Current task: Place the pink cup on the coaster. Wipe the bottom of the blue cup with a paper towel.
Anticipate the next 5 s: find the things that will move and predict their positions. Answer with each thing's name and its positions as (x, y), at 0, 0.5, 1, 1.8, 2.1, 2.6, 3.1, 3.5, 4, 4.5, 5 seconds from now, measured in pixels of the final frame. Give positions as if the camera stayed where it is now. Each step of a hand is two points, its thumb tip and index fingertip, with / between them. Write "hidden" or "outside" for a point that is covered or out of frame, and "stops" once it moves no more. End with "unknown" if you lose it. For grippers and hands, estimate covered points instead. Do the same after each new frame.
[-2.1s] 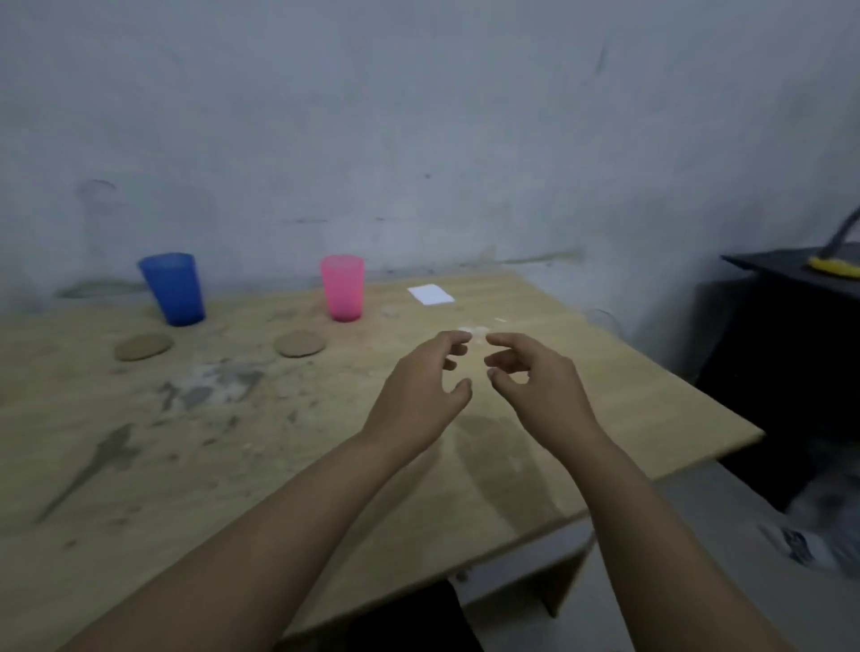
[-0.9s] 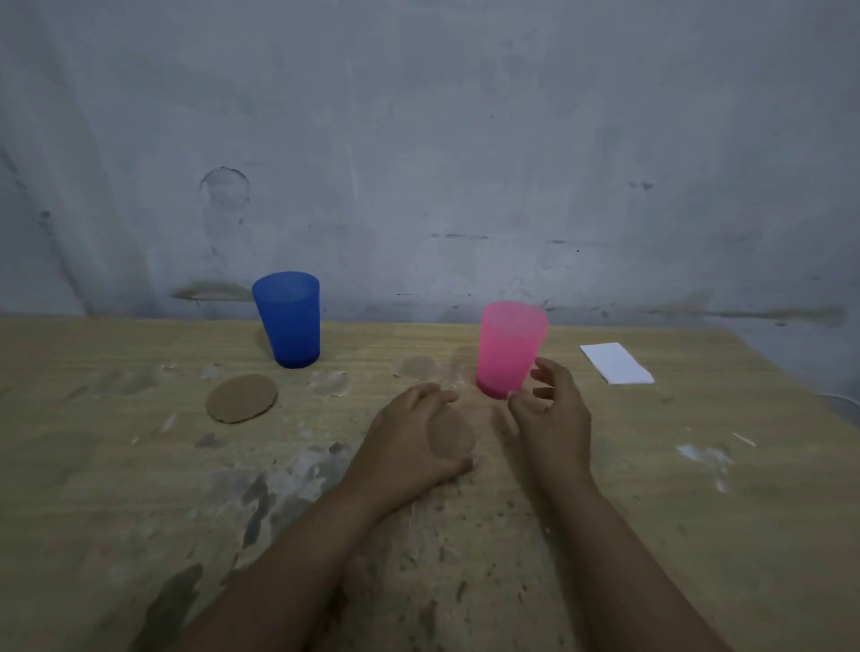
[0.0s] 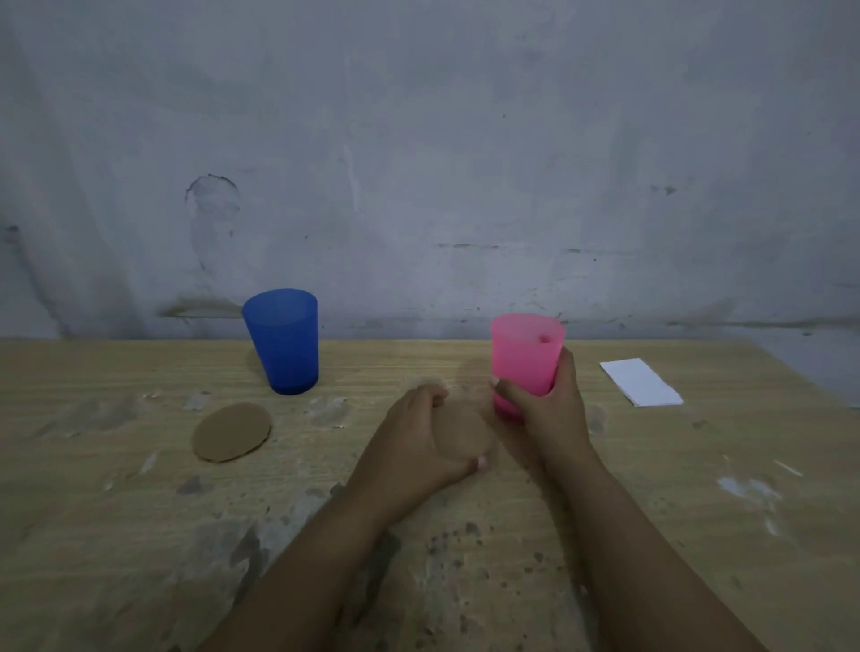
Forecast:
pink plastic cup: (525, 362) (538, 353) (523, 328) (477, 328) stops
round cardboard coaster: (460, 429) (460, 364) (465, 371) (459, 376) (458, 375) (469, 374) stops
white paper towel: (641, 382) (641, 382) (641, 382) (641, 382) (641, 382) (641, 382) (633, 379) (630, 382) (627, 380) (651, 357) (600, 359)
left hand: (488, 459)/(452, 387) (488, 382)/(454, 338) (482, 392)/(435, 341) (475, 378)/(459, 353) (475, 375)/(447, 369) (567, 412)/(570, 382) (606, 356)/(606, 348) (611, 358)/(609, 355) (605, 356)/(608, 361) (629, 333)/(625, 326) (581, 365)/(580, 359)
right hand: (493, 379)/(536, 342) (502, 371)/(543, 341) (492, 342)/(528, 323) (465, 358)/(485, 326) (459, 369)/(487, 331) (628, 386)/(621, 377) (648, 360)/(653, 351) (644, 368)/(643, 357) (644, 367)/(643, 347) (667, 348)/(663, 354) (615, 349)/(611, 347)

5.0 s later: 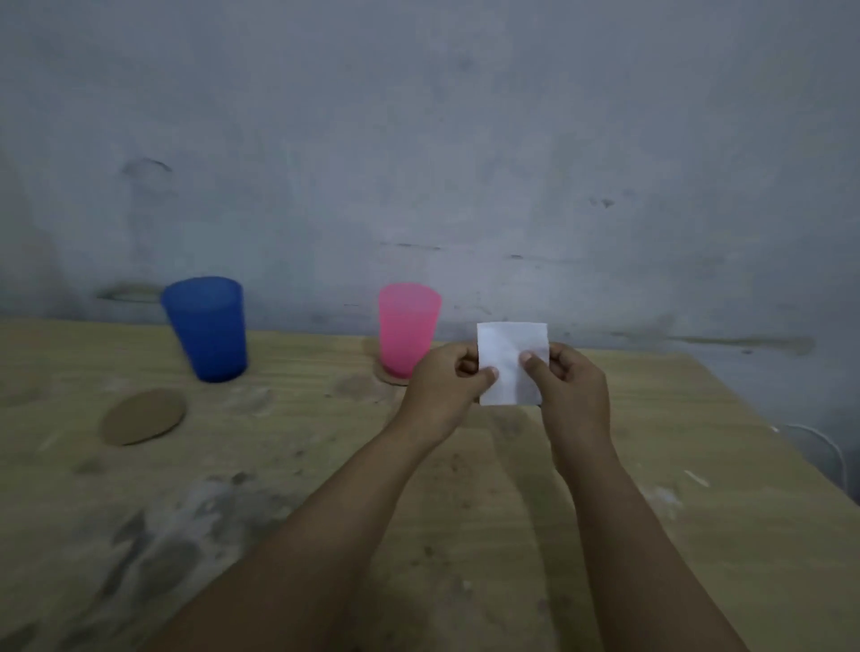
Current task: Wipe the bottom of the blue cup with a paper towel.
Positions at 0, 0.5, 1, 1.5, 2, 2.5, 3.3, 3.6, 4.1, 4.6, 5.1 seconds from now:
blue plastic cup: (210, 328) (210, 328) (210, 328) (204, 321) (184, 280) (175, 279) (193, 285) (196, 286) (201, 294) (186, 294) (163, 291)
white paper towel: (512, 363) (281, 356) (276, 339) (249, 333) (236, 334) (220, 344) (231, 347) (230, 351) (235, 354) (234, 356) (223, 345)
left hand: (493, 368)/(495, 362) (226, 378)/(230, 366) (185, 348)/(161, 345) (214, 339)/(194, 305) (189, 297)/(183, 275) (186, 297)/(177, 272) (215, 310)/(189, 283) (218, 315)/(192, 284) (226, 326)/(195, 291) (208, 320)/(183, 288) (182, 312)/(154, 280)
right hand: (525, 353)/(519, 351) (311, 350)/(293, 353) (298, 344)/(282, 360) (277, 339)/(250, 330) (249, 336)/(240, 320) (239, 341)/(231, 327) (255, 330)/(239, 318) (257, 333)/(236, 320) (262, 333)/(243, 326) (257, 340)/(236, 341) (248, 349)/(230, 332)

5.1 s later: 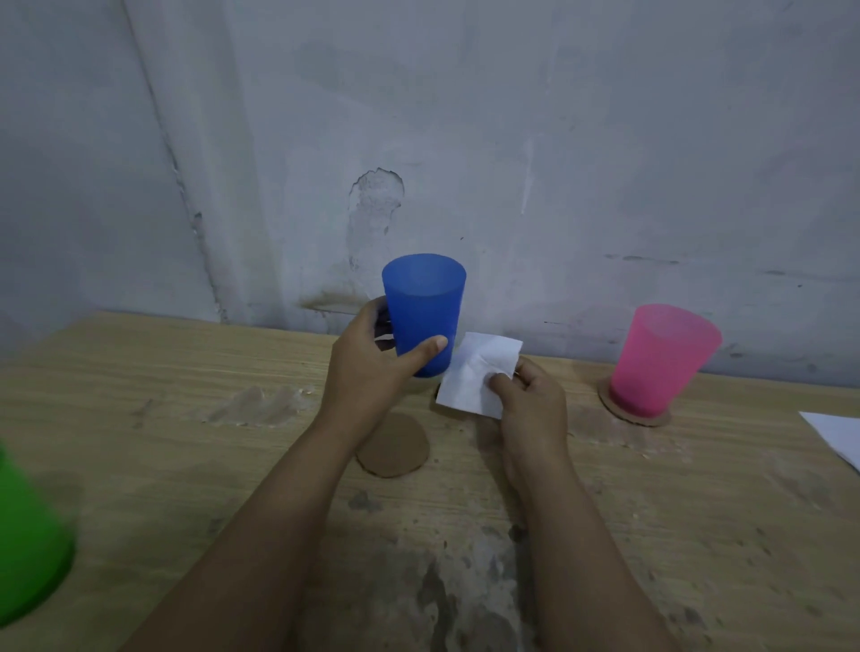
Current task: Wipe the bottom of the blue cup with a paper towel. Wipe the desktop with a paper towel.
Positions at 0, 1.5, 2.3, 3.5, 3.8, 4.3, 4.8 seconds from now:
blue plastic cup: (423, 312) (372, 335) stops
white paper towel: (478, 374) (450, 401) (448, 386) (439, 377) (436, 394) (446, 384) (436, 381)
left hand: (440, 335)/(403, 298) (421, 388)/(428, 374) (434, 377)/(427, 349) (446, 453)/(429, 399) (442, 451)/(425, 400) (444, 450)/(427, 398) (429, 444)/(425, 400)
right hand: (489, 375)/(481, 358) (457, 396)/(449, 383) (468, 389)/(451, 374) (449, 381)/(443, 383) (450, 430)/(439, 409) (454, 394)/(438, 387) (457, 403)/(431, 387)

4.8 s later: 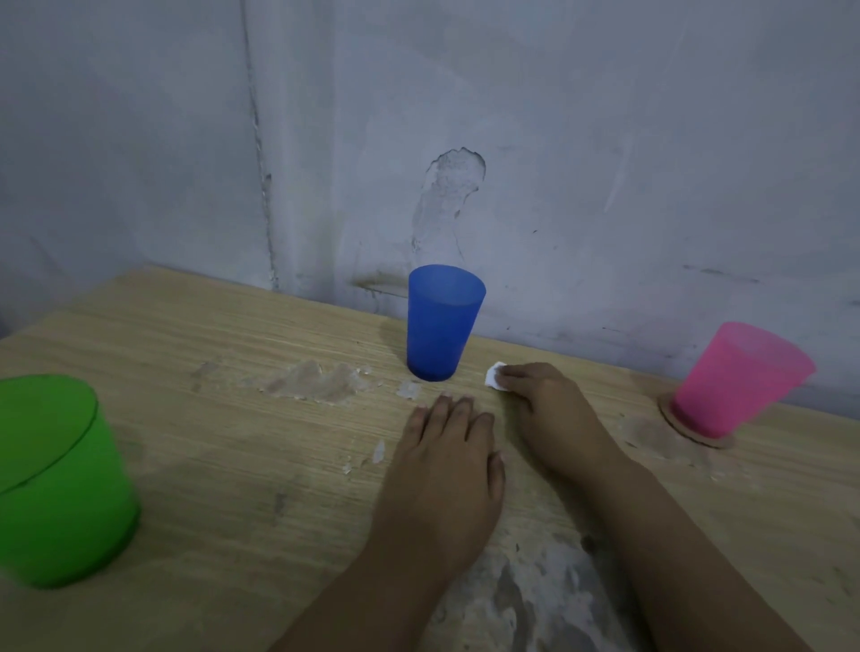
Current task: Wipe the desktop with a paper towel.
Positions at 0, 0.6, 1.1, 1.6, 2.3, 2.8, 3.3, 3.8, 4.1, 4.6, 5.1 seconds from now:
white paper towel: (497, 376) (510, 377) (488, 382) (506, 385) (514, 392) (498, 382) (509, 388) (509, 400) (500, 400) (497, 407) (494, 397)
left hand: (498, 441)/(491, 395) (512, 449)/(511, 402) (515, 452)/(509, 405) (512, 452)/(509, 405) (512, 451)/(509, 405) (507, 421)/(506, 388) (483, 391)/(491, 357) (498, 400)/(502, 394) (484, 390)/(487, 389) (475, 396)/(483, 381) (507, 397)/(496, 385)
right hand: (518, 401)/(490, 381) (527, 405)/(497, 378) (507, 401)/(481, 378) (521, 411)/(494, 385) (521, 411)/(501, 389) (506, 383)/(496, 391) (520, 376)/(504, 382) (512, 378)/(506, 383) (516, 371)/(497, 391) (494, 408)/(490, 394) (494, 400)/(508, 382)

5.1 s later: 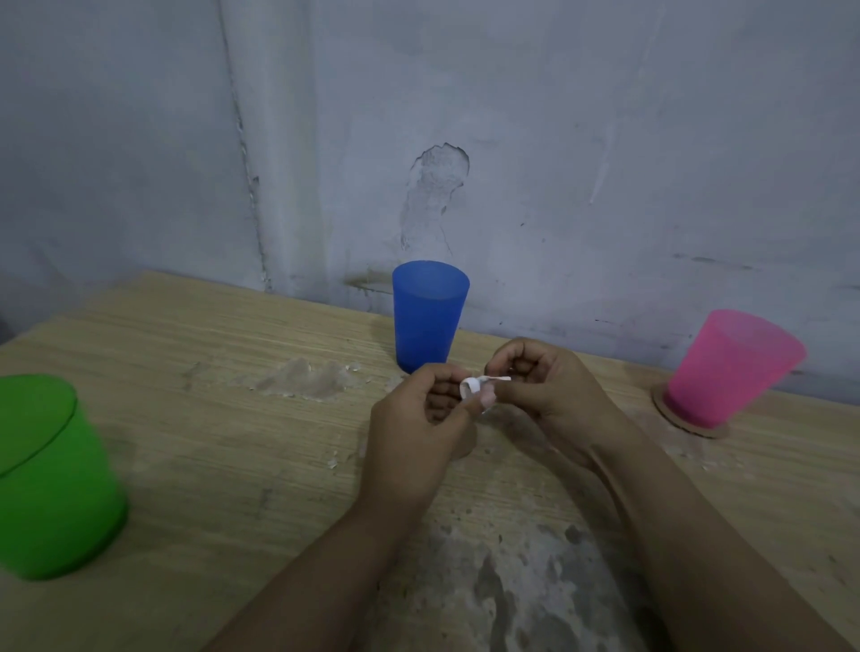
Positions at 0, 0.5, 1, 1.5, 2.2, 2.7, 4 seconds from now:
white paper towel: (477, 390) (474, 378) (534, 369) (509, 380) (506, 395) (514, 390) (501, 394)
left hand: (488, 389)/(478, 378) (465, 391)/(469, 361) (503, 438)/(499, 385) (503, 436)/(491, 391) (500, 431)/(492, 392) (505, 436)/(489, 392) (511, 444)/(489, 390)
right hand: (478, 393)/(491, 375) (465, 376)/(469, 366) (542, 371)/(529, 358) (515, 392)/(503, 375) (518, 408)/(502, 399) (520, 413)/(512, 398) (511, 404)/(497, 394)

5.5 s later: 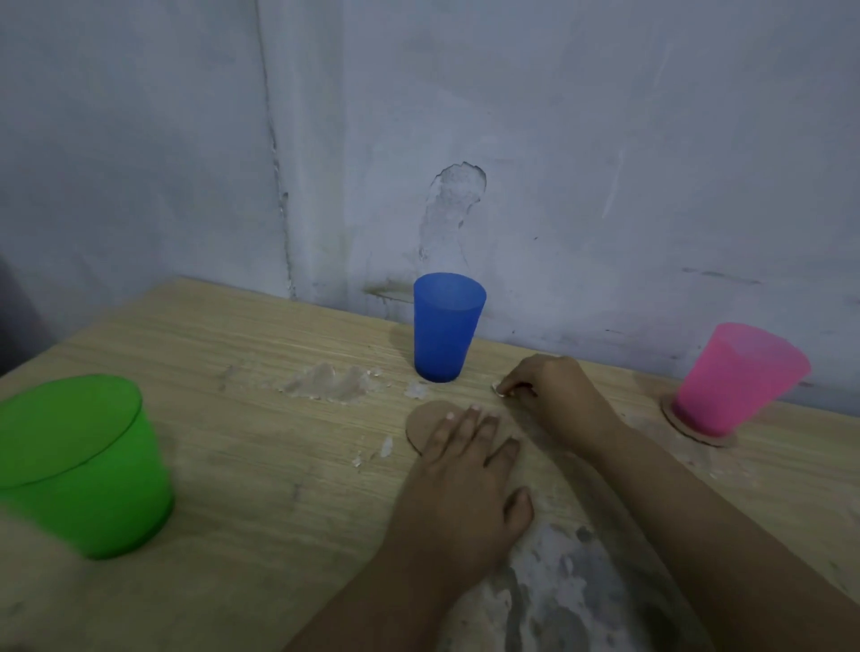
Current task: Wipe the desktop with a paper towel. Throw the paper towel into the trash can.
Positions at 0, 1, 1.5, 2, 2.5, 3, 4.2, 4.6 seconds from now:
white paper towel: (499, 391) (494, 376) (480, 400) (521, 379) (503, 421) (735, 521) hidden hidden
left hand: (528, 482)/(513, 428) (551, 513)/(537, 433) (552, 513)/(537, 435) (546, 509)/(533, 435) (546, 507)/(532, 436) (632, 557)/(628, 472) unknown
right hand: (516, 388)/(496, 387) (508, 371)/(492, 372) (499, 392)/(477, 393) (533, 377)/(522, 377) (524, 415)/(503, 416) (752, 533)/(751, 518) unknown

